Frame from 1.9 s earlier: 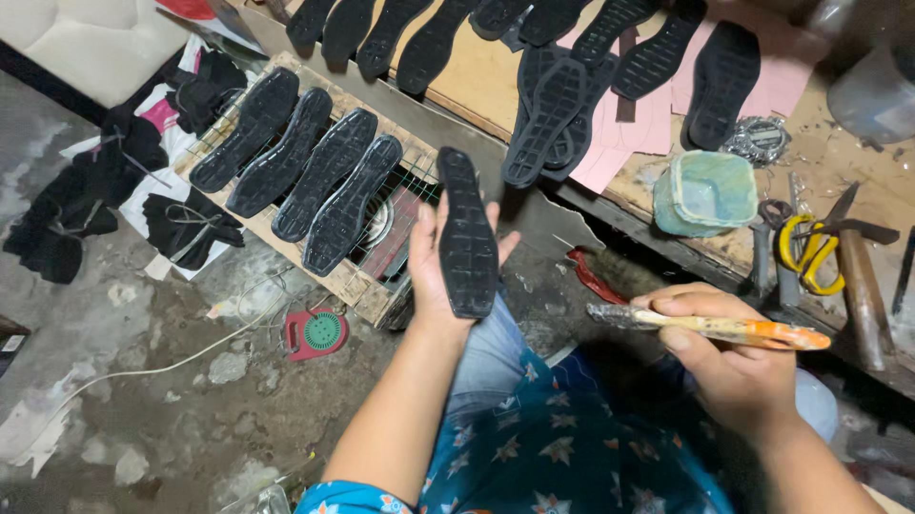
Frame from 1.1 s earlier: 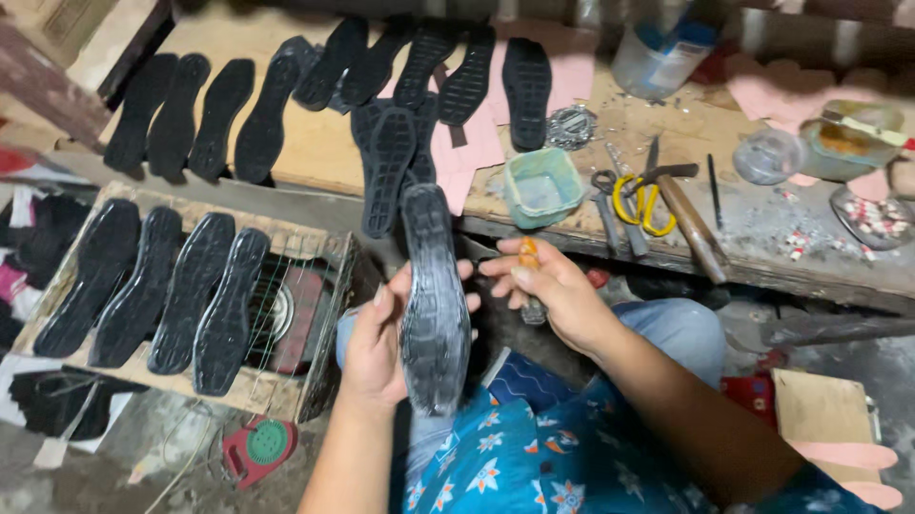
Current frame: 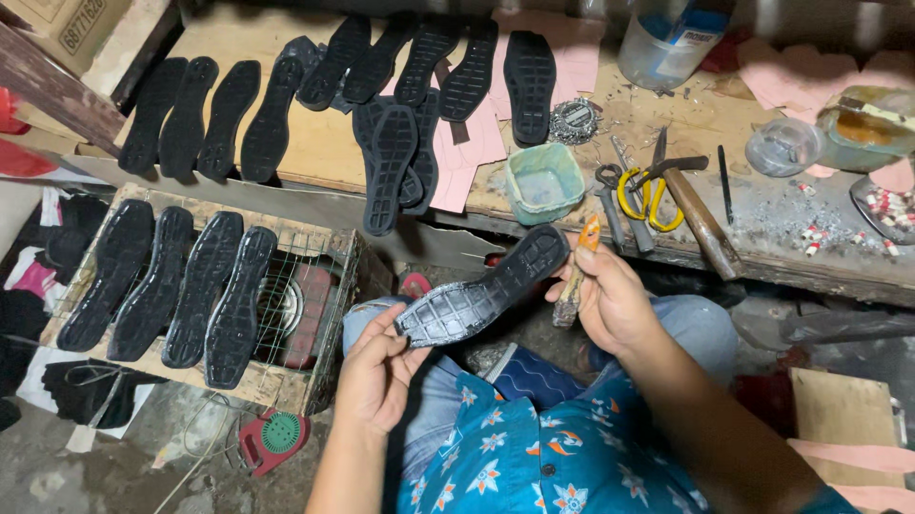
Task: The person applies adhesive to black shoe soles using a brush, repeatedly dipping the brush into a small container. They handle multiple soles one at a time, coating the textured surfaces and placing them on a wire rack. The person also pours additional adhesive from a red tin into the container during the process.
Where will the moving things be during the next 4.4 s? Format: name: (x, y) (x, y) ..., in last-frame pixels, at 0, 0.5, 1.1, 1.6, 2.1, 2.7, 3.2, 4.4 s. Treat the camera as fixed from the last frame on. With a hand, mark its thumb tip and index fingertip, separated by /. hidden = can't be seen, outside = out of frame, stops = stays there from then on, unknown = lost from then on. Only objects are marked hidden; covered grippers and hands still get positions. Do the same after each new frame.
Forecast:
orange-handled glue brush: (578, 270) (560, 271) (544, 299) (538, 302) (547, 302) (551, 277) (555, 289) (540, 296)
black shoe sole: (483, 291) (463, 295) (309, 242) (305, 181) stops
stack of black shoe soles: (395, 157) (395, 157) (395, 157) (395, 157) (395, 157) (395, 157) (393, 153) (397, 343)
left hand: (398, 339)/(404, 305) (390, 354)/(388, 310) (281, 314)/(252, 275) (291, 233)/(263, 206) (284, 223)/(260, 216) (370, 213)/(335, 205) (374, 181)/(380, 192) (318, 406)/(342, 355)
right hand: (585, 254)/(555, 241) (567, 252)/(536, 238) (539, 280)/(512, 275) (528, 288)/(508, 282) (534, 290)/(516, 285) (552, 270)/(530, 262) (543, 284)/(528, 276) (524, 302)/(510, 290)

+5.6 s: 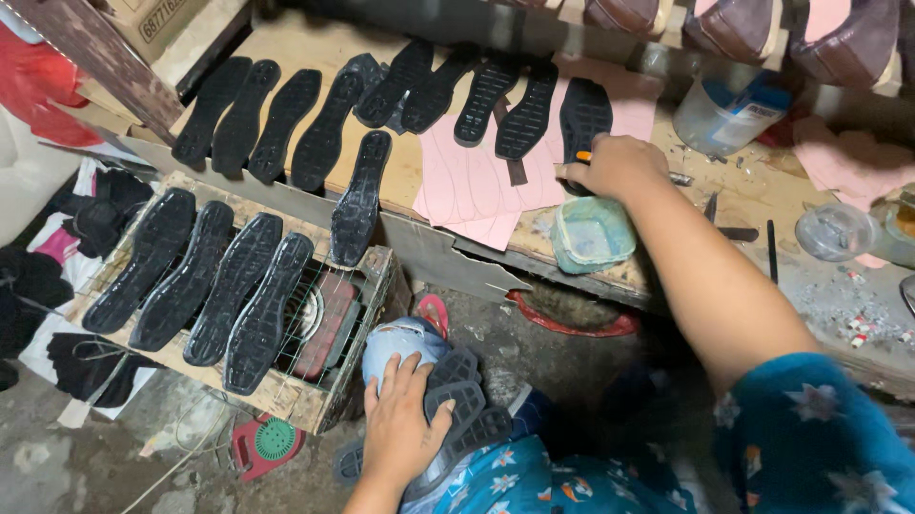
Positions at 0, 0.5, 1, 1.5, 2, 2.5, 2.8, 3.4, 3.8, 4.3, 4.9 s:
orange-handled glue brush: (629, 166) (652, 115) (579, 314) (652, 212) (617, 216) (659, 190) (659, 227) (657, 222) (667, 229) (600, 216) (666, 222)
stack of black shoe soles: (436, 421) (438, 427) (359, 458) stops
black shoe sole: (583, 131) (587, 106) (487, 433) (445, 333) (456, 380) (488, 368) (538, 304) (542, 281) (521, 261) (512, 334) (477, 337)
left hand: (449, 406)/(427, 364) (439, 401)/(423, 368) (406, 351)/(505, 343) (362, 303)/(422, 262) (426, 352)/(444, 315) (477, 345)/(501, 311) (536, 279)/(551, 244) (538, 264)/(544, 226) (519, 251)/(522, 214) (491, 298)/(506, 278) (440, 330)/(485, 275)
right hand: (558, 176)/(601, 157) (614, 116)/(645, 116) (569, 353)/(554, 321) (639, 222)/(641, 205) (601, 230)/(608, 213) (656, 182)/(654, 182) (668, 220)/(662, 220) (665, 220)/(658, 210) (655, 232)/(660, 217) (586, 232)/(590, 216) (652, 217)/(648, 213)

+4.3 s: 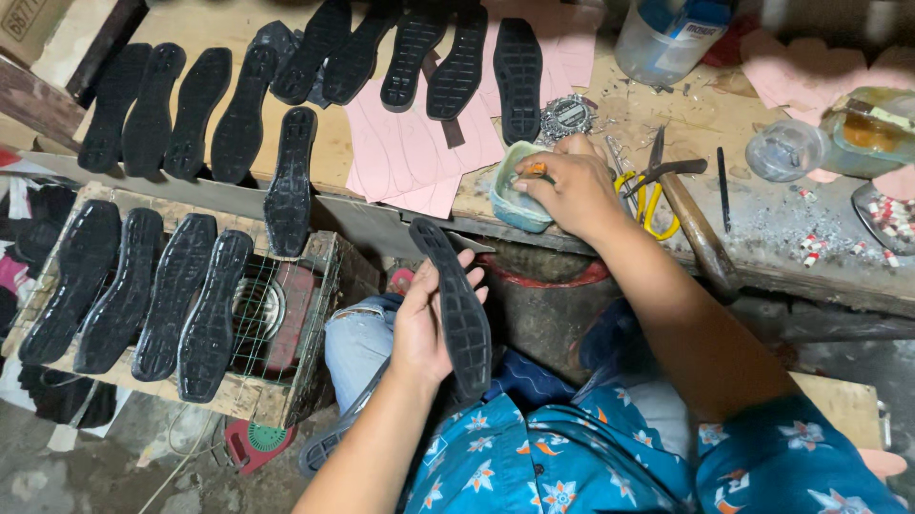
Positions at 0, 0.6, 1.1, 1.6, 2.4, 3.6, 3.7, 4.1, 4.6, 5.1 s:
orange-handled glue brush: (533, 170) (592, 168) (565, 235) (567, 238) (534, 343) (565, 166) (575, 172) (611, 198) (555, 319) (558, 327)
black shoe sole: (455, 307) (398, 319) (417, 335) (420, 343) (424, 330) (392, 364) (388, 371) (388, 372) (405, 322) (426, 314)
left hand: (429, 272)/(446, 249) (355, 320)/(403, 254) (372, 372)/(428, 257) (373, 389)/(432, 262) (374, 350)/(421, 251) (344, 372)/(387, 300) (341, 383)/(382, 307) (337, 400)/(379, 294) (363, 357)/(394, 244) (383, 341)/(417, 232)
right hand: (521, 188)/(523, 170) (576, 165)/(575, 161) (540, 243)/(545, 223) (536, 251)/(541, 233) (512, 361)/(506, 344) (553, 174)/(559, 159) (561, 179)/(565, 166) (625, 184)/(609, 186) (522, 341)/(522, 316) (514, 342)/(521, 322)

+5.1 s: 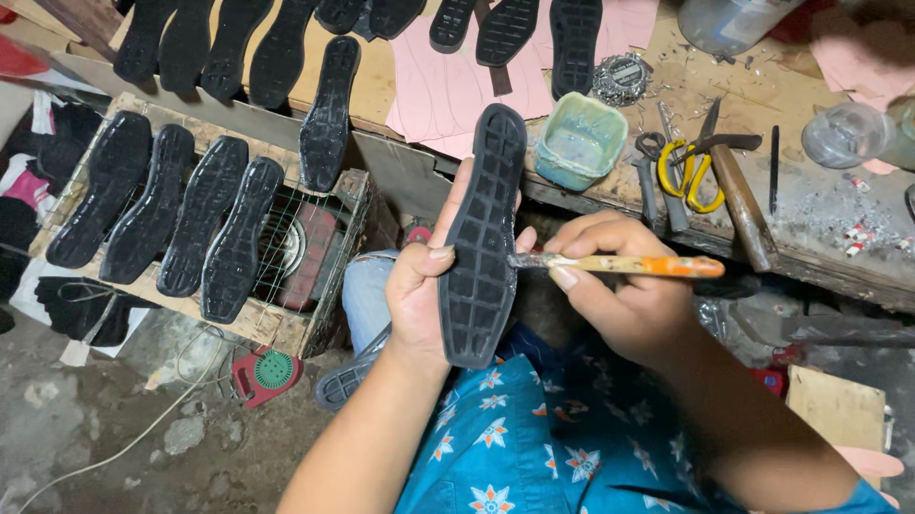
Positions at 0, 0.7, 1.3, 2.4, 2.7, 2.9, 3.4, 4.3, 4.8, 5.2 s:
orange-handled glue brush: (615, 264) (582, 312) (598, 289) (591, 319) (560, 339) (551, 320) (536, 326) (596, 100) (598, 109) (648, 110)
black shoe sole: (482, 236) (448, 185) (473, 208) (468, 213) (482, 228) (491, 237) (489, 238) (402, 238) (397, 250) (430, 248)
left hand: (440, 253)/(478, 153) (407, 215)/(425, 120) (424, 215)/(459, 137) (421, 214)/(463, 143) (424, 226)/(483, 155) (415, 211)/(496, 170) (392, 208)/(489, 168) (289, 236)/(407, 178) (303, 227)/(400, 170) (330, 220)/(424, 156)
right hand: (564, 277)/(577, 255) (541, 318)/(554, 298) (549, 303)/(564, 277) (538, 340)/(536, 317) (521, 348)/(514, 328) (515, 324)/(506, 306) (505, 332)/(501, 310) (576, 125)/(584, 106) (580, 126)/(590, 116) (635, 105)/(631, 108)

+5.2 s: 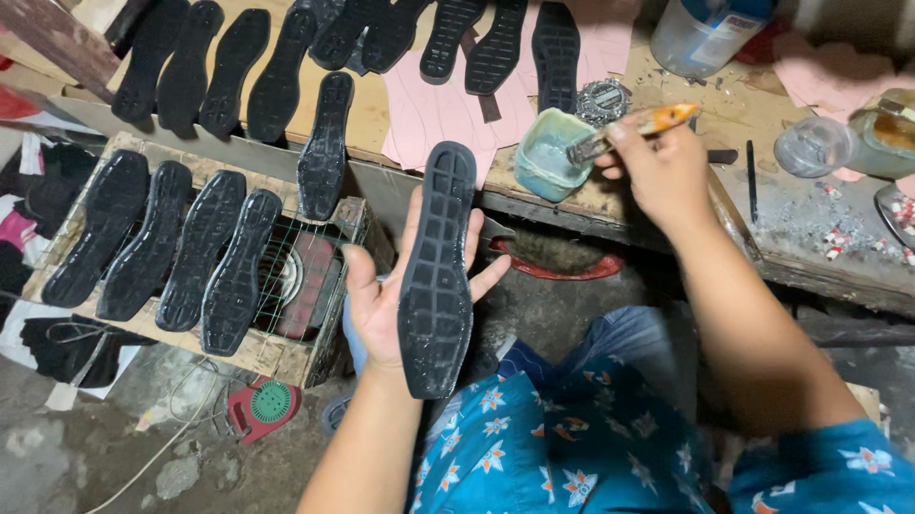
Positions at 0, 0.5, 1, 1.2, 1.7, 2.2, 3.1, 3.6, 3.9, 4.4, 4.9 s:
orange-handled glue brush: (632, 131) (573, 184) (548, 254) (542, 294) (543, 300) (576, 240) (574, 125) (591, 114) (609, 145) (578, 196) (562, 216)
black shoe sole: (437, 270) (478, 265) (470, 261) (467, 263) (471, 271) (466, 285) (407, 313) (412, 311) (429, 307) (467, 309) (464, 316)
left hand: (342, 247)/(427, 183) (394, 251)/(449, 185) (397, 247)/(438, 188) (391, 246)/(435, 185) (383, 244)/(448, 187) (380, 251)/(465, 203) (354, 265)/(422, 216) (367, 265)/(431, 226) (388, 259)/(434, 219) (436, 259)/(463, 210) (438, 271)/(463, 221)
right hand: (619, 128)/(616, 130) (555, 177)/(547, 177) (524, 254)/(526, 246) (510, 294)/(516, 287) (514, 307)/(523, 288) (549, 242)/(561, 225) (552, 148)/(563, 128) (576, 121)/(587, 107) (595, 152)/(599, 154) (560, 200)/(568, 183) (534, 217)/(553, 202)

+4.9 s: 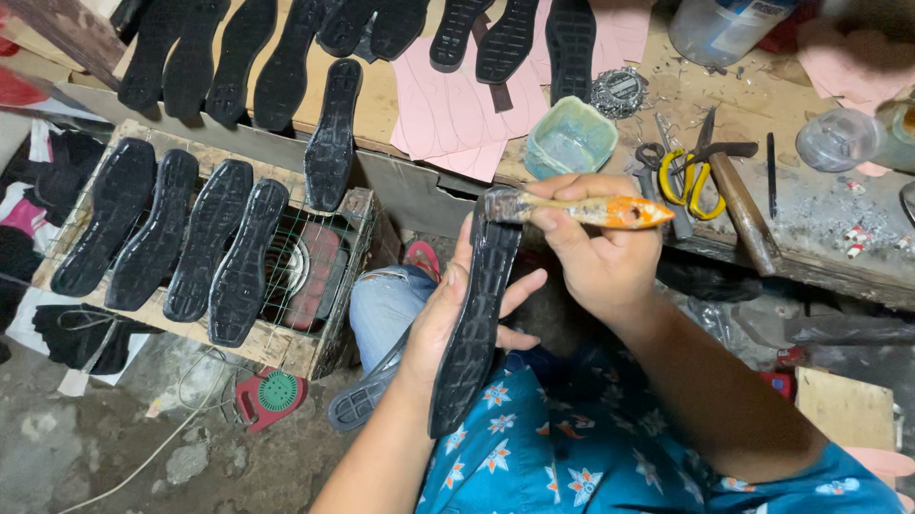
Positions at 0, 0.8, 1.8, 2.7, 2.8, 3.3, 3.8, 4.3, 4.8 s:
orange-handled glue brush: (579, 211) (587, 223) (579, 246) (613, 197) (586, 222) (642, 196) (596, 239) (529, 341) (532, 381)
black shoe sole: (475, 313) (454, 314) (462, 317) (463, 318) (460, 317) (450, 306) (462, 300) (468, 286) (457, 250)
left hand: (449, 267)/(474, 215) (418, 270)/(469, 233) (431, 275)/(479, 243) (437, 270)/(484, 238) (435, 268)/(480, 235) (408, 262)/(478, 240) (383, 264)/(479, 239) (386, 247)/(475, 215) (367, 236)/(453, 191)
right hand: (549, 212)/(570, 196) (557, 228)/(576, 210) (550, 255)/(560, 238) (584, 200)/(599, 180) (563, 226)/(575, 208) (625, 196)/(632, 178) (563, 244)/(573, 223) (510, 354)/(507, 333) (506, 393)/(493, 361)

